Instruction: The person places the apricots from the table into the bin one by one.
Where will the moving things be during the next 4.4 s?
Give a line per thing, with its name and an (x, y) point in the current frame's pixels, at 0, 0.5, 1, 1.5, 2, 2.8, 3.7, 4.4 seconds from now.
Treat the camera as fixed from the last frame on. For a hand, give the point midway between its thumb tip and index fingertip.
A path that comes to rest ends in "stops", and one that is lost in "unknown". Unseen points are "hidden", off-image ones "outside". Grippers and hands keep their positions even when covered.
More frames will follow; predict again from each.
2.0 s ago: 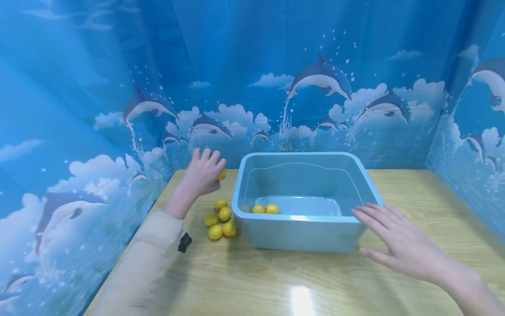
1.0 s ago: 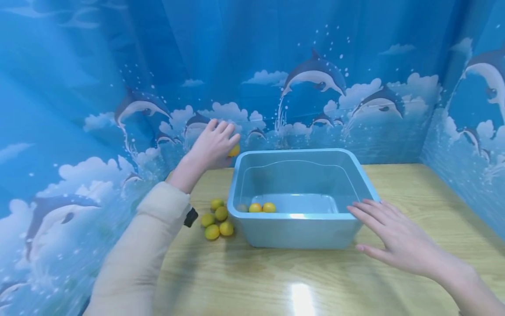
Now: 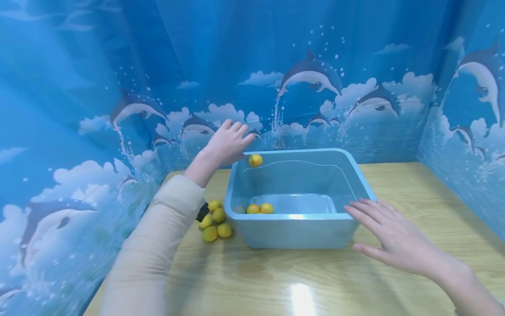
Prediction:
yellow apricot: (255, 161) hidden hidden hidden hidden (293, 209) stops
yellow apricot: (206, 221) (206, 221) (206, 221) (206, 221) (206, 221) (205, 221) (198, 201) (204, 187)
left hand: (247, 148) (234, 159) (214, 178) (208, 200) (201, 214) (204, 221) (197, 205) (201, 191)

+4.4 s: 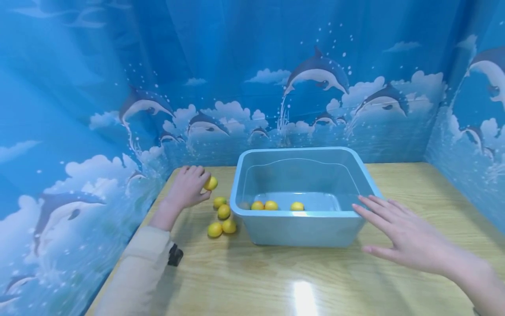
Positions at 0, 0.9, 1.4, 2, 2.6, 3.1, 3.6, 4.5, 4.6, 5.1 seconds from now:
yellow apricot: (211, 183) (228, 162) (240, 155) (247, 152) (295, 194) stops
left hand: (207, 187) (226, 164) (238, 158) (245, 155) (237, 161) (217, 177) (208, 204) (215, 231) stops

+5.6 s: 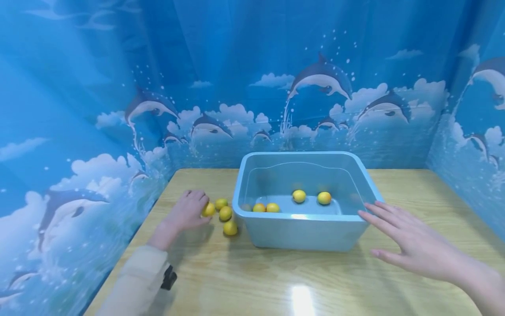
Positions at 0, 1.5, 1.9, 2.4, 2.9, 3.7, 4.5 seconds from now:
yellow apricot: (208, 210) (223, 170) (226, 163) (239, 156) (252, 155) (270, 198) (270, 198)
left hand: (208, 212) (222, 173) (225, 166) (239, 160) (252, 157) (240, 165) (224, 197)

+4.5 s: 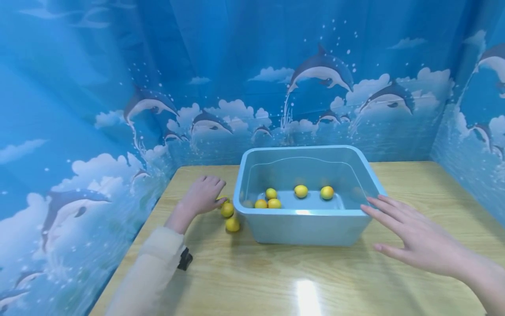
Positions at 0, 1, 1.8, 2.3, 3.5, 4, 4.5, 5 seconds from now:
yellow apricot: (232, 225) (232, 225) (230, 223) (223, 211) (221, 166) (228, 156) (243, 152) (254, 153)
left hand: (225, 194) (231, 228) (228, 225) (219, 214) (219, 170) (226, 159) (241, 156) (251, 157)

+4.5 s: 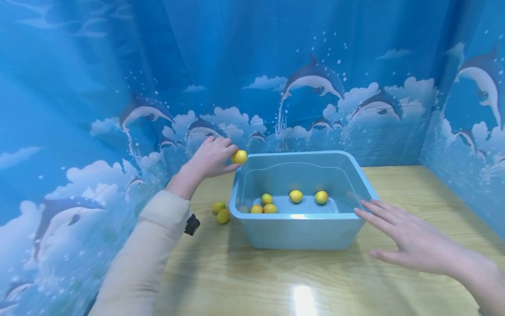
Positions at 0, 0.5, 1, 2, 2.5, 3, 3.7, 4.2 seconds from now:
yellow apricot: (239, 157) (250, 158) (254, 156) (271, 211) stops
left hand: (237, 161) (247, 162) (251, 160) (218, 186) (219, 206) (222, 220) stops

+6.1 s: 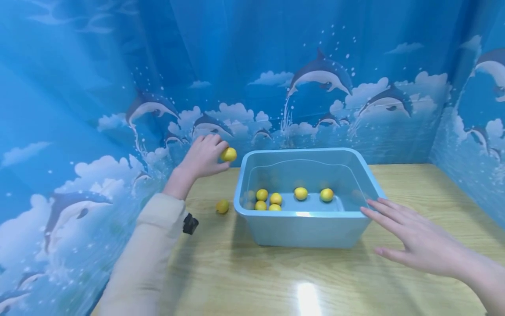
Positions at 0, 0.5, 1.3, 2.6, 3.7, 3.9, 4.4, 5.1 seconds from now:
yellow apricot: (229, 154) (240, 150) (262, 149) (285, 201) stops
left hand: (228, 157) (239, 153) (259, 152) (232, 170) (223, 208) (223, 210) (221, 210) (219, 202)

